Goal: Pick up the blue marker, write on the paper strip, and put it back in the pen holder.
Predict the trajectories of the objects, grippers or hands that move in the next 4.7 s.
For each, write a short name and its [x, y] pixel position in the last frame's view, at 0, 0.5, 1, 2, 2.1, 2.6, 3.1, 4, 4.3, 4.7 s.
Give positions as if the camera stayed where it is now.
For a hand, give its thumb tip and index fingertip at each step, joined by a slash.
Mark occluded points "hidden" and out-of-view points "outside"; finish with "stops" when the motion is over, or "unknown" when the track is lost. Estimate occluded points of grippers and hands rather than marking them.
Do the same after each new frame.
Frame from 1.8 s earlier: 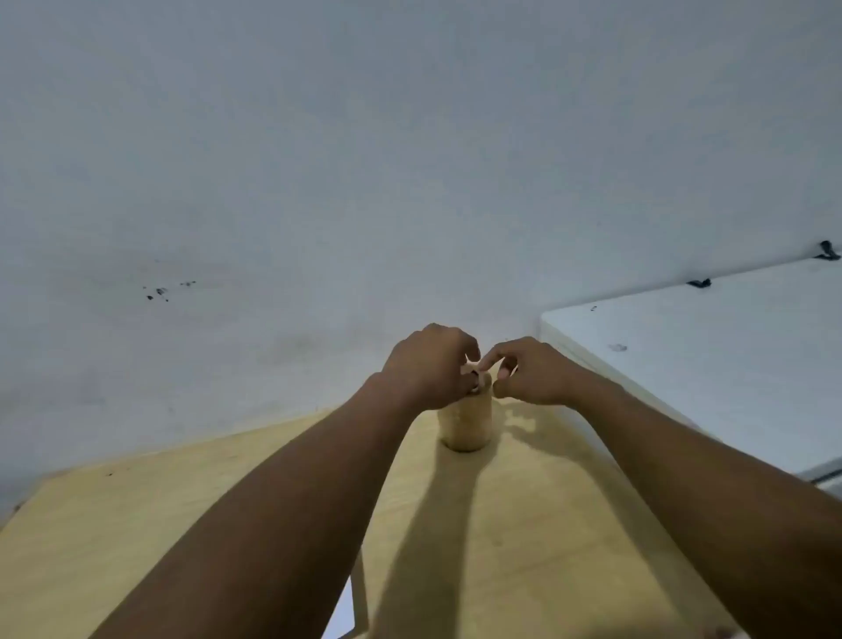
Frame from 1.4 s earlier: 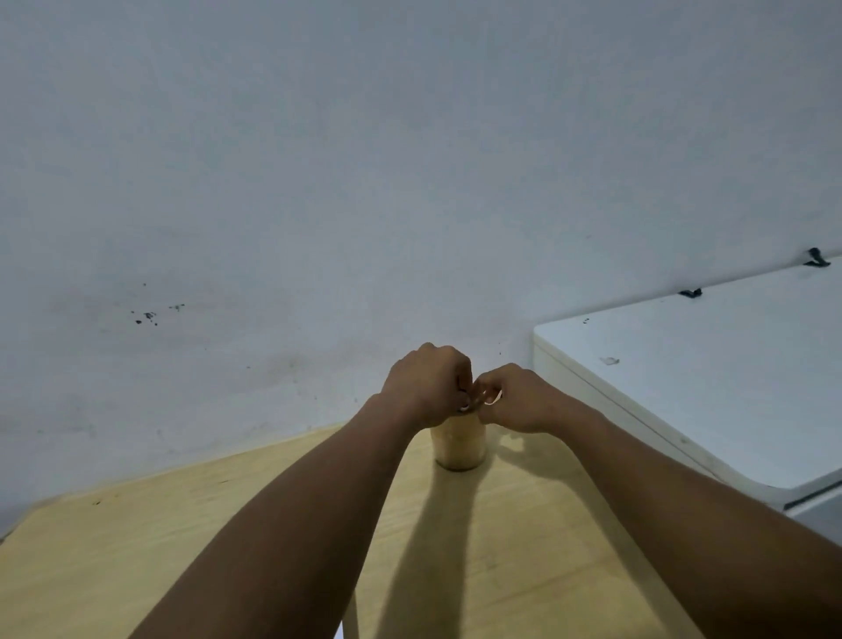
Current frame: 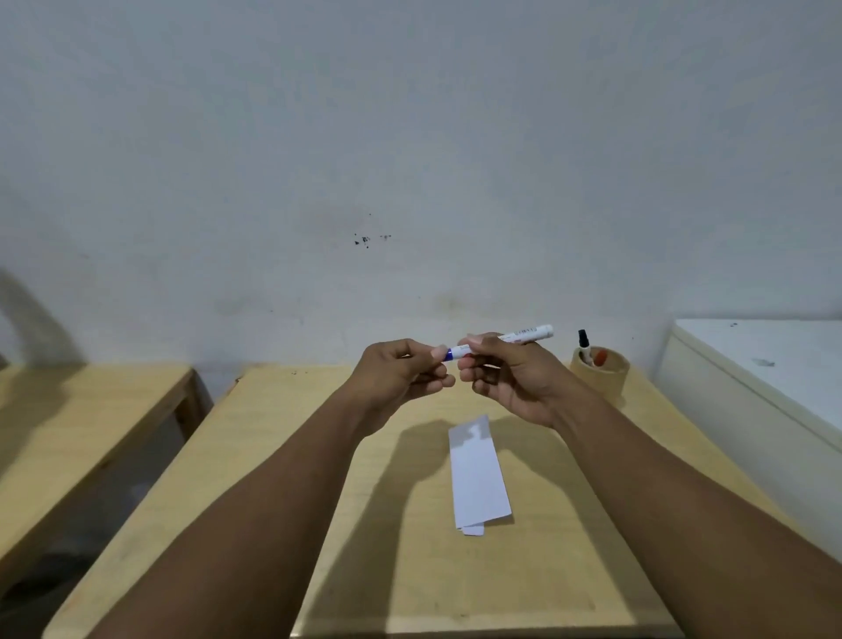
white marker with blue cap: [497, 343] [512, 375] [492, 406] [486, 408] [485, 408] [526, 389] [538, 349] [602, 299] [616, 319] [611, 338]
left hand: [442, 351]/[442, 362] [466, 422]/[469, 431] [477, 465]/[475, 468] [477, 471]/[475, 474] [477, 471]/[475, 472] [463, 434]/[465, 439] [472, 359]/[473, 361] [580, 280]/[572, 282] [621, 290]/[613, 291] [632, 307]/[625, 300]
right hand: [468, 342]/[463, 347] [476, 375]/[476, 377] [459, 412]/[460, 419] [455, 420]/[461, 426] [455, 421]/[460, 427] [486, 384]/[488, 387] [514, 343]/[509, 352] [628, 289]/[620, 309] [625, 335]/[617, 339] [610, 354]/[616, 361]

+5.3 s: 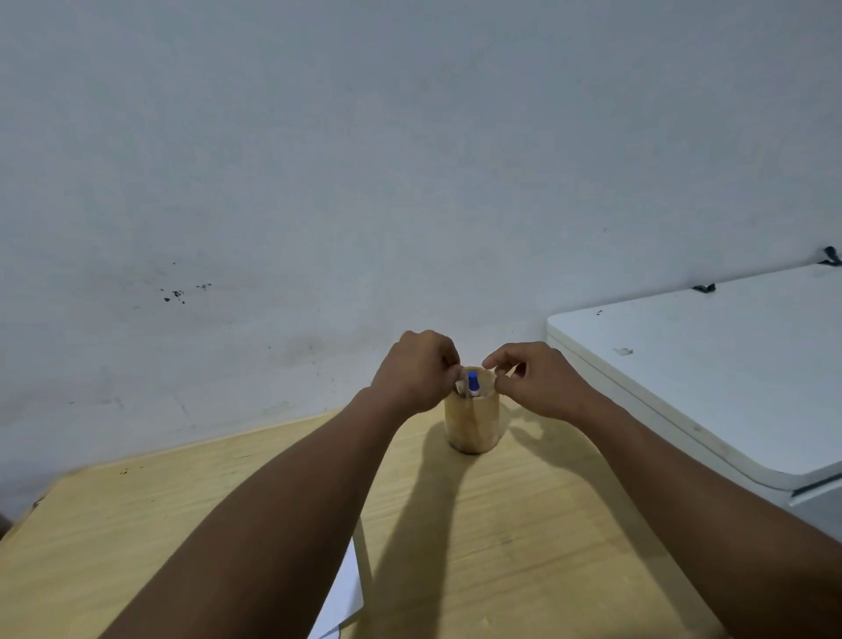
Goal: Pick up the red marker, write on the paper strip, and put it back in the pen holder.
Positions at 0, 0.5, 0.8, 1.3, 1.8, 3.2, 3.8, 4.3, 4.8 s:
white marker with red cap: [414, 361] [358, 333] [307, 354] [319, 397] [348, 443] [415, 376] [445, 361] [447, 333] [469, 356]
left hand: [459, 366]/[456, 368] [296, 303]/[307, 326] [232, 365]/[233, 407] [235, 425]/[228, 461] [261, 485]/[257, 527] [296, 420]/[305, 432] [382, 370]/[383, 382] [405, 315]/[393, 325] [470, 319]/[455, 338]
right hand: [497, 381]/[483, 371] [356, 331]/[353, 328] [299, 344]/[282, 354] [280, 401]/[277, 412] [304, 463]/[303, 467] [360, 379]/[357, 391] [391, 352]/[398, 368] [465, 333]/[475, 315] [465, 367]/[467, 371]

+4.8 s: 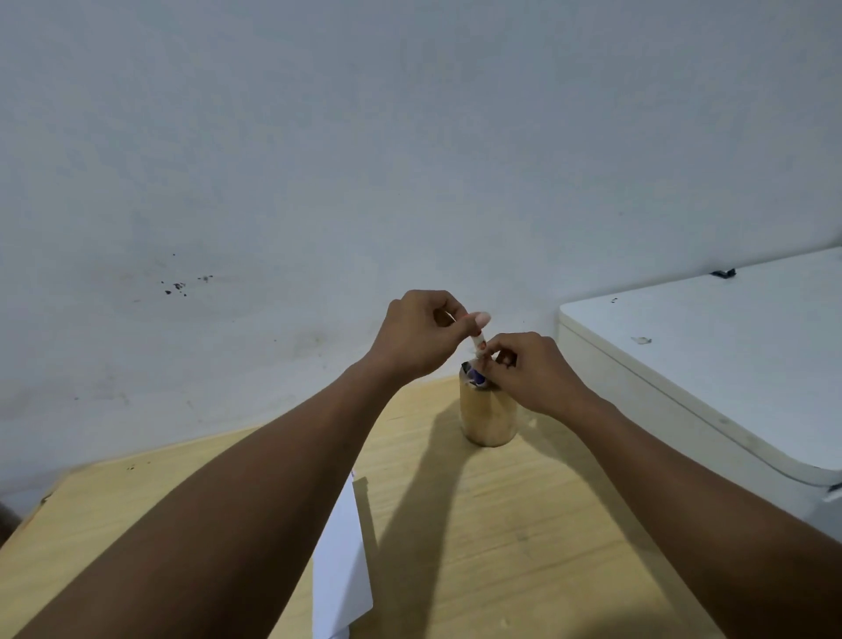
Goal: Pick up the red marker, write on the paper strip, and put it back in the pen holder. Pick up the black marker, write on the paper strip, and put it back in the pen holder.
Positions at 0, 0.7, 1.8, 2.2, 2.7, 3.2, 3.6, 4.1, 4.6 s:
white marker with red cap: [480, 347] [475, 374] stops
white marker with black cap: [467, 370] [460, 363] [332, 398] [353, 406] [369, 460] [370, 464] [371, 463] [397, 382] [428, 358]
left hand: [483, 309]/[467, 328] [453, 343]/[451, 346] [254, 397]/[265, 430] [238, 444]/[238, 479] [291, 479]/[294, 512] [291, 480]/[301, 510] [294, 479]/[298, 512] [289, 403]/[305, 414] [355, 373]/[360, 378]
right hand: [477, 359]/[479, 363] [494, 349]/[490, 354] [271, 393]/[274, 409] [301, 415]/[303, 419] [332, 472]/[339, 479] [330, 480]/[345, 486] [337, 485]/[343, 488] [370, 371]/[359, 384] [399, 344]/[392, 363]

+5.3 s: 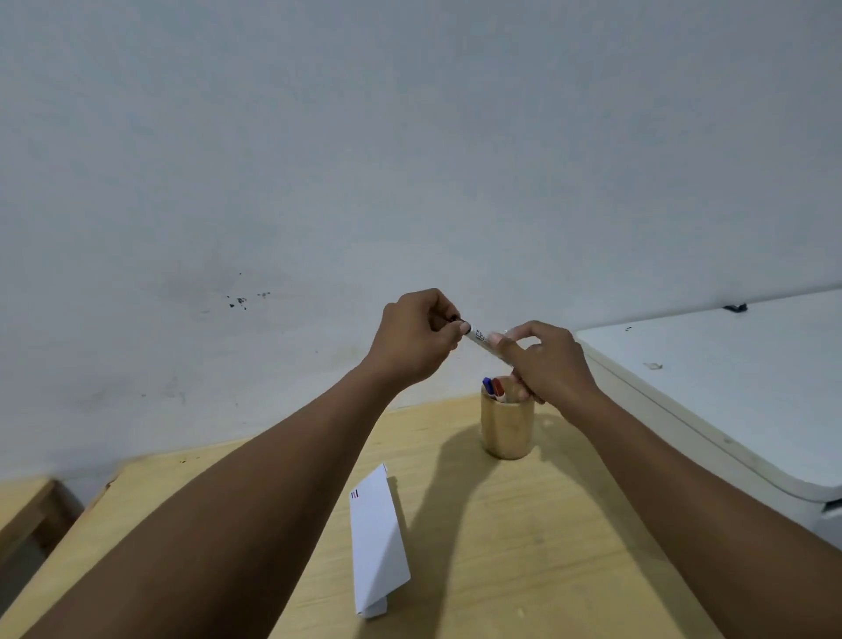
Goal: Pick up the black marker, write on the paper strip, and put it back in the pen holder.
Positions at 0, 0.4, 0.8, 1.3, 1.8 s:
white marker with black cap: [487, 343] [500, 375] [500, 389] stops
left hand: [462, 325]/[454, 325] [492, 361]/[491, 358] [466, 372]/[462, 359] [343, 439]/[333, 418] [329, 488]/[323, 465]
right hand: [492, 330]/[506, 339] [504, 382]/[501, 381] [494, 388]/[495, 366] [377, 432]/[377, 414] [369, 479]/[367, 456]

